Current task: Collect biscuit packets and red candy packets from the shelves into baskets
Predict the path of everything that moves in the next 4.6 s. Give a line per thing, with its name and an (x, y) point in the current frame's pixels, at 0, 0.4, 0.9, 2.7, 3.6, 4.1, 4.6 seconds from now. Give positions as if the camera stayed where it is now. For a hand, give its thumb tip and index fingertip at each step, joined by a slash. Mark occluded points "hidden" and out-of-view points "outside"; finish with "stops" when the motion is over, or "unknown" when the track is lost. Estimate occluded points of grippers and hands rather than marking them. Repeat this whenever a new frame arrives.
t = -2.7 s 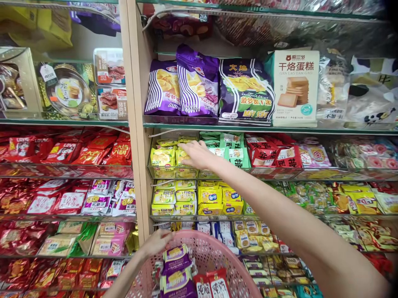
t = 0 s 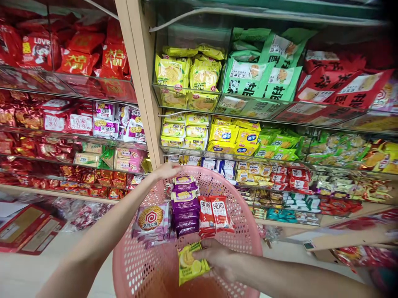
pink plastic basket: (187, 244) (186, 246) (187, 247) (192, 213) (177, 197) stops
yellow biscuit packet: (192, 263) (189, 258) (181, 262) hidden hidden hidden hidden
yellow biscuit packet: (178, 51) (178, 51) (178, 51) (178, 51) (178, 51) (171, 51) (179, 37)
left hand: (185, 168)/(183, 170) (185, 169)/(183, 171) (186, 170)/(183, 170) (180, 167)/(176, 173) (168, 161)/(164, 168) stops
right hand: (192, 257)/(193, 251) (189, 254)/(192, 248) (185, 265)/(187, 256) unknown

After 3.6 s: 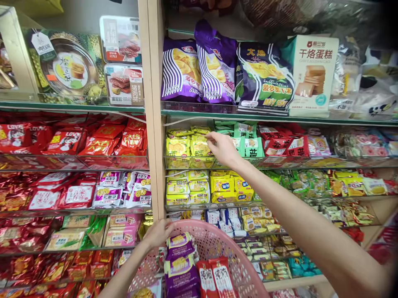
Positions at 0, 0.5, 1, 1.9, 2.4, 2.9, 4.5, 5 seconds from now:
pink plastic basket: (194, 273) (193, 273) (192, 275) outside outside outside (187, 291) (192, 284)
yellow biscuit packet: (179, 132) (178, 133) (186, 128) outside outside outside hidden hidden
right hand: (209, 142)/(203, 139) (183, 132)/(182, 135) (196, 127)/(193, 128) outside outside outside outside (173, 152)/(168, 139)

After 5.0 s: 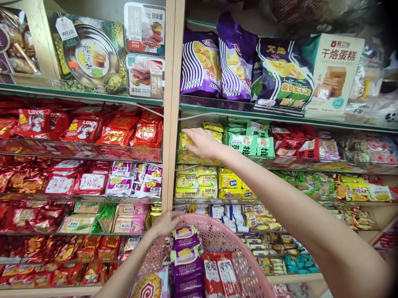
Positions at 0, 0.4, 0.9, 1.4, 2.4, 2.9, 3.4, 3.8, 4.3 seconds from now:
pink plastic basket: (199, 270) (199, 271) (199, 279) outside (198, 297) (199, 282) (199, 264) (199, 259) (199, 258)
yellow biscuit packet: (186, 141) (188, 140) (190, 140) (204, 262) hidden hidden hidden hidden hidden
right hand: (188, 145)/(183, 132) (193, 145)/(183, 128) (195, 144)/(185, 132) (205, 261)/(199, 232) unknown

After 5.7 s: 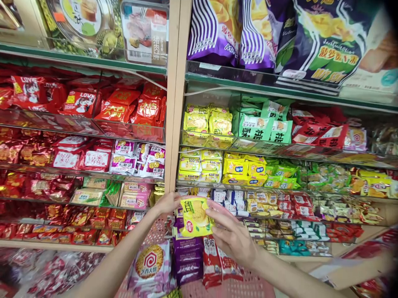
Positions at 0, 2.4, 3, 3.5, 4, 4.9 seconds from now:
pink plastic basket: (196, 263) (197, 250) (197, 240) (196, 238) (198, 241) (194, 267)
yellow biscuit packet: (196, 121) (196, 121) (196, 121) (196, 121) (193, 117) (195, 234)

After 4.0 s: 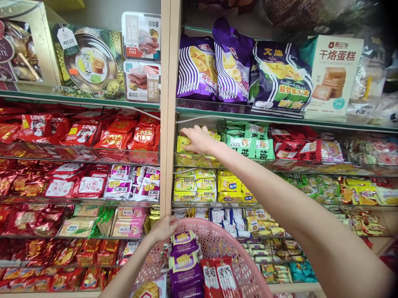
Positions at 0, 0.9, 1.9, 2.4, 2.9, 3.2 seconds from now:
pink plastic basket: (198, 272) outside outside outside (197, 271) (195, 264)
yellow biscuit packet: (186, 142) (191, 262) outside outside hidden hidden
right hand: (185, 147)/(181, 135) (199, 258)/(197, 244) outside outside (195, 268)/(199, 280) (212, 163)/(209, 163)

